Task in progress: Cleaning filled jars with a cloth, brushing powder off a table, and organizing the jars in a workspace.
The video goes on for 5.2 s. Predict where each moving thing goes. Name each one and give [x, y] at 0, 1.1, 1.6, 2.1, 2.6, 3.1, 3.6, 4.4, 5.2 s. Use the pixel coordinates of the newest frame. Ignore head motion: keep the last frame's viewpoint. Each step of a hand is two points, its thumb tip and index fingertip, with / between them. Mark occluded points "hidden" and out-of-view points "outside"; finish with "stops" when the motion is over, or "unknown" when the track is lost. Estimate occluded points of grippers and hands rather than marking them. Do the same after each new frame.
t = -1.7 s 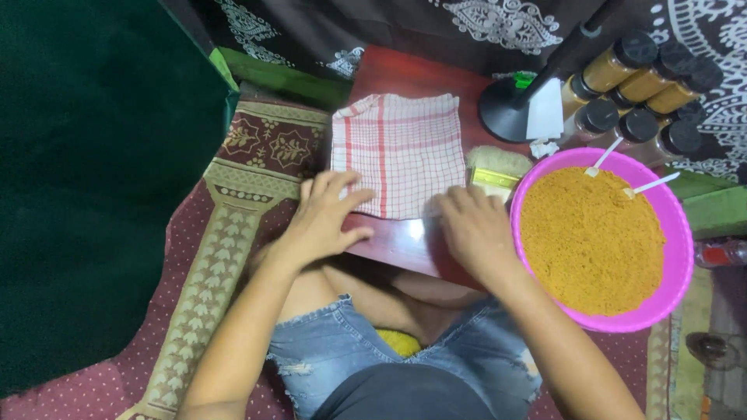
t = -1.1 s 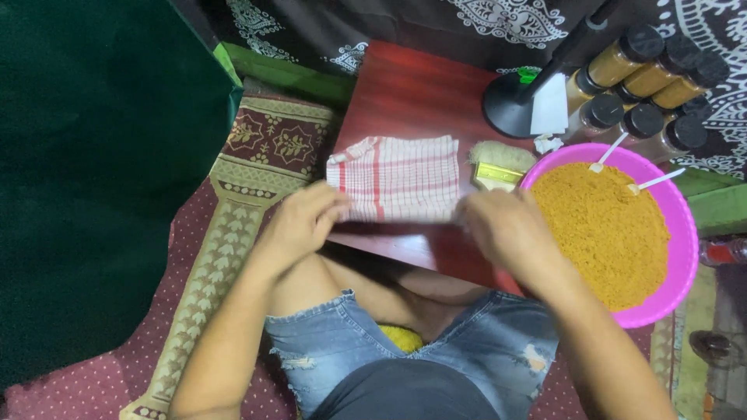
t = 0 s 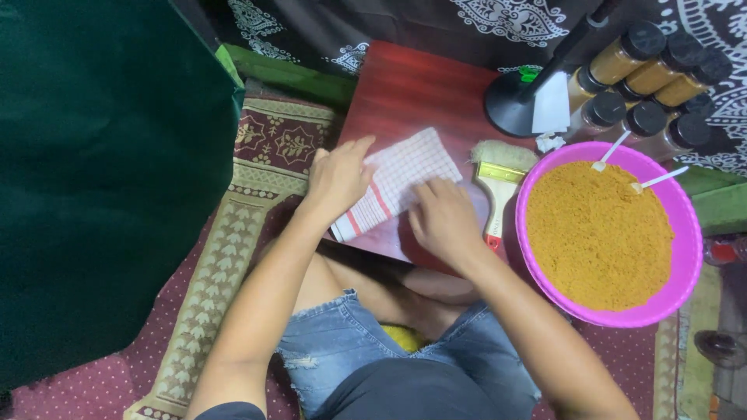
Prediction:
red and white checkered cloth: [394, 183] [398, 140] [400, 187] [400, 136] [398, 190] [400, 180] [405, 190] [396, 192] [396, 192]
white paper napkins: [551, 104] [551, 104] [551, 104] [551, 104] [551, 104] [551, 104] [551, 104] [549, 101] [543, 124]
left hand: [373, 170]/[373, 145] [379, 152]/[377, 95] [377, 228]/[381, 211] [382, 133]/[382, 121] [376, 212]/[379, 208] [396, 191]/[398, 154] [393, 218]/[397, 178] [387, 228]/[395, 209] [377, 214]/[394, 200]
right hand: [412, 209]/[410, 189] [434, 152]/[432, 132] [423, 236]/[408, 219] [437, 130]/[442, 112] [423, 221]/[413, 206] [407, 195]/[408, 159] [443, 218]/[432, 186] [523, 145]/[529, 137] [505, 178]/[502, 164]

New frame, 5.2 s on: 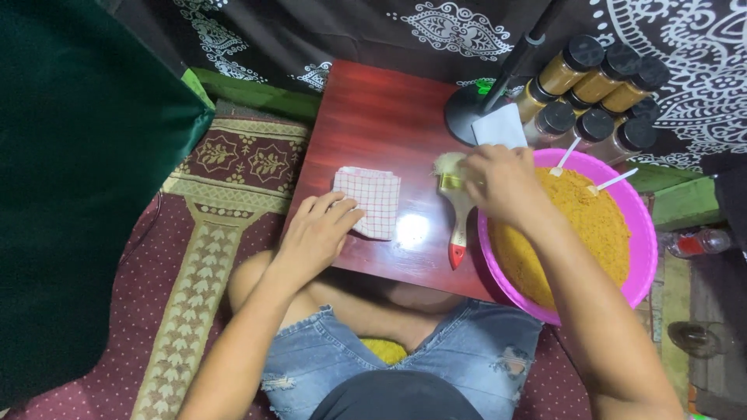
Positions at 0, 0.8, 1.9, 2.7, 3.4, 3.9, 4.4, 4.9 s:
red and white checkered cloth: [366, 202] [366, 189] [367, 136] [493, 86] [489, 80] [491, 81] [486, 93] [492, 99]
paintbrush with red-tipped handle: [459, 198] [459, 198] [448, 217] [461, 209] [637, 82] outside [515, 49] [515, 49]
left hand: [348, 223]/[363, 209] [350, 190]/[345, 165] [354, 145]/[348, 125] [477, 83]/[472, 66] [463, 71]/[473, 73] [465, 70]/[469, 72] [461, 55]/[470, 81] [467, 73]/[479, 45]
right hand: [469, 182]/[466, 169] [389, 187]/[390, 169] [423, 289]/[413, 259] [442, 272]/[426, 246] [641, 110]/[656, 87] outside [544, 23]/[543, 21] [549, 23]/[550, 19]

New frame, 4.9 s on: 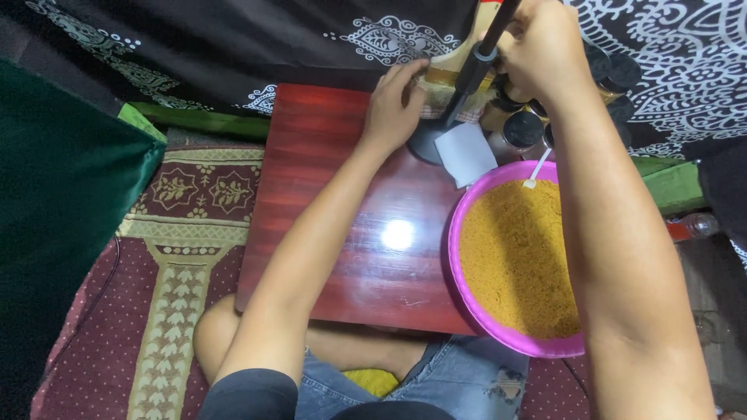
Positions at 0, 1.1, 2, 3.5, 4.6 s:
pink bowl of yellow powder: [540, 259] [540, 259] [524, 271] [456, 264] [456, 264]
left hand: [418, 89]/[427, 60] [427, 94]/[415, 64] [433, 264]/[433, 224] [455, 161]/[456, 161] [438, 143]/[435, 148]
right hand: [492, 36]/[493, 31] [545, 129]/[538, 115] [588, 321]/[616, 290] [557, 165]/[554, 151] [552, 192]/[546, 185]

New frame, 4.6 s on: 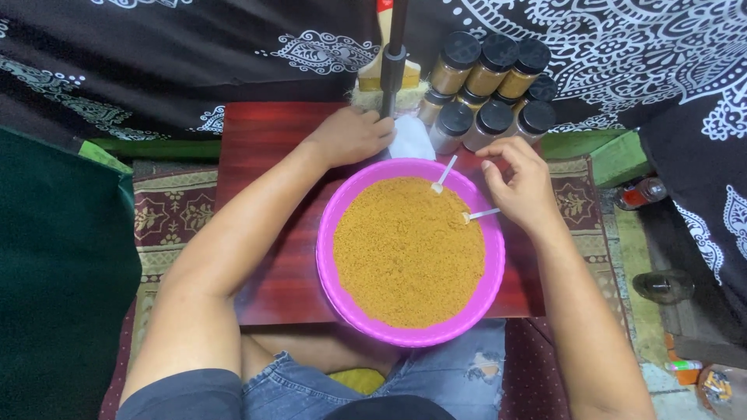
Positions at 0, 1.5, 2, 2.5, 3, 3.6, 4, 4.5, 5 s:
white paper napkins: [410, 138] [293, 143] [282, 140] [256, 124] [256, 124] [249, 123] [235, 126] stops
black-lidded jar of white powder: [451, 126] [451, 126] [451, 126] [451, 126] [449, 127] [441, 111] [271, 122] [239, 104] [238, 103]
left hand: [379, 136]/[378, 140] [259, 127]/[265, 132] [257, 127]/[257, 121] [237, 116]/[229, 115] [225, 110]/[208, 104] [239, 129]/[225, 117] [252, 143]/[235, 98] [247, 126]/[212, 86] [261, 119]/[271, 114]
right hand: [486, 164]/[479, 158] [293, 119]/[298, 123] [289, 131]/[290, 123] [301, 147]/[292, 134] [451, 128]/[462, 108] [437, 122]/[448, 97] [275, 126]/[266, 97] [295, 123]/[281, 100] [550, 125]/[557, 107]

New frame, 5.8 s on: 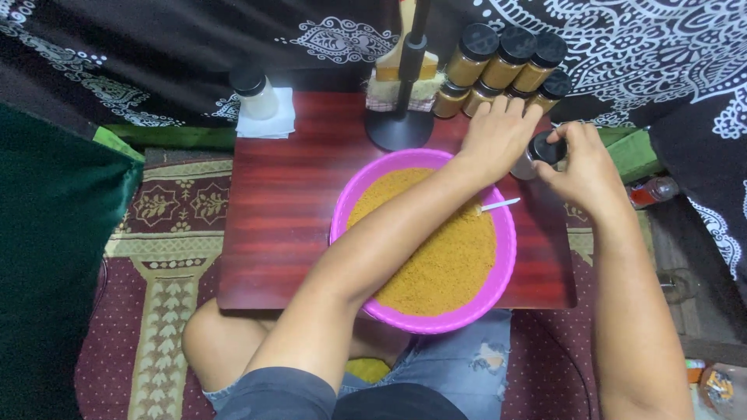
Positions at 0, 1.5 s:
black-lidded jar of grayish powder: [538, 154] [324, 98]
left hand: [524, 127]/[526, 113] [296, 135]/[286, 142]
right hand: [542, 169]/[556, 142] [417, 187]/[419, 161]

